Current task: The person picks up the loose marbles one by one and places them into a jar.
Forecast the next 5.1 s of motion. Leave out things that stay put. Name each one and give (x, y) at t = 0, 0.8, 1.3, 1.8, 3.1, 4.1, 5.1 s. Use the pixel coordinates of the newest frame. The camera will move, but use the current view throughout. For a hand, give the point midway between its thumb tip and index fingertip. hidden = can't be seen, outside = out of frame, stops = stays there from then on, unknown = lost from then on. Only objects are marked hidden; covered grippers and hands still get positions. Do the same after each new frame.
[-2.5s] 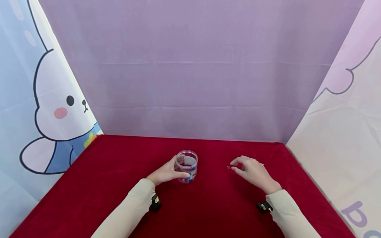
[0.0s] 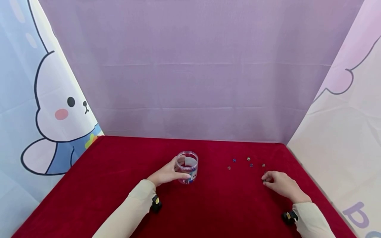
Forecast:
greenish glass marble: (265, 180) (263, 177) (259, 173) (251, 170) (227, 158) (206, 157) (193, 156)
right hand: (263, 184) (262, 179) (257, 176) (250, 172) (225, 161) (204, 159) (191, 159)

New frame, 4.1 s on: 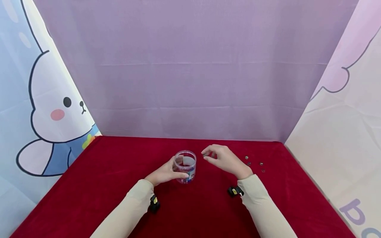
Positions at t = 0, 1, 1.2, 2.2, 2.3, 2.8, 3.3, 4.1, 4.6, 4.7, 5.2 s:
greenish glass marble: (204, 155) (190, 155) (189, 155) hidden hidden hidden hidden hidden hidden hidden hidden
right hand: (202, 158) (189, 158) (188, 158) (190, 157) (192, 157) (203, 158) (214, 160) (236, 163) (248, 163) (252, 163) (259, 166)

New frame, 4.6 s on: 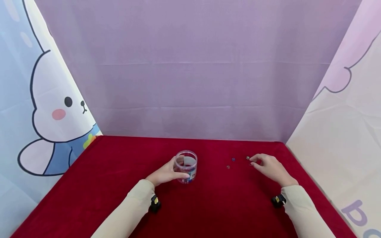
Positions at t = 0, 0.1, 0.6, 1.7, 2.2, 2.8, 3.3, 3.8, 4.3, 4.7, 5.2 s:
dark glass marble: (265, 171) (265, 171) (265, 171) (264, 170) (264, 169) (262, 168) (257, 166) (251, 164) (243, 161) (235, 159) (227, 158)
right hand: (251, 163) (255, 163) (262, 166) (263, 172) (263, 171) (261, 170) (256, 168) (250, 165) (242, 163) (234, 161) (225, 161)

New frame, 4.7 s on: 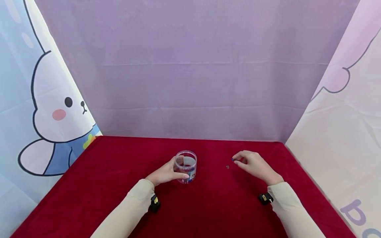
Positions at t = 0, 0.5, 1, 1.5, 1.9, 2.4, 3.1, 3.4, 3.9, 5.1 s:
dark glass marble: (235, 160) (226, 158) (215, 157) (206, 156) (198, 155) (192, 155) (191, 155) hidden hidden hidden
right hand: (234, 162) (225, 161) (213, 160) (204, 159) (196, 158) (190, 158) (189, 158) (191, 157) (196, 156) (223, 157)

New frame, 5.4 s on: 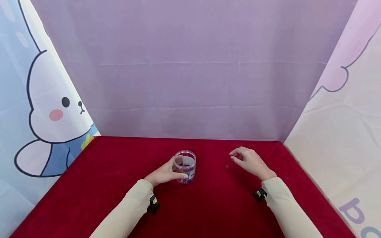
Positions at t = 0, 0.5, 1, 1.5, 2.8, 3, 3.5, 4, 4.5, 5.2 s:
dark blue glass marble: hidden hidden hidden hidden (249, 163) (249, 163) (247, 162) (245, 161) (240, 159) (230, 157)
right hand: (230, 158) (243, 159) (247, 160) (248, 164) (247, 166) (247, 166) (245, 165) (243, 162) (239, 161) (229, 160)

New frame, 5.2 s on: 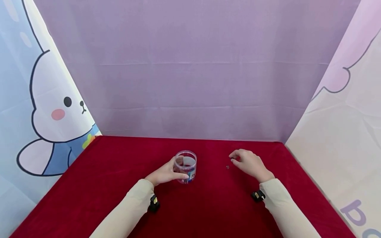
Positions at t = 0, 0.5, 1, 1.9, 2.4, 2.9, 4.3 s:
dark blue glass marble: (231, 158) (221, 157) (213, 155) (198, 154) (192, 154) (190, 154) hidden
right hand: (230, 160) (220, 159) (212, 157) (197, 155) (190, 156) (188, 156) (198, 154)

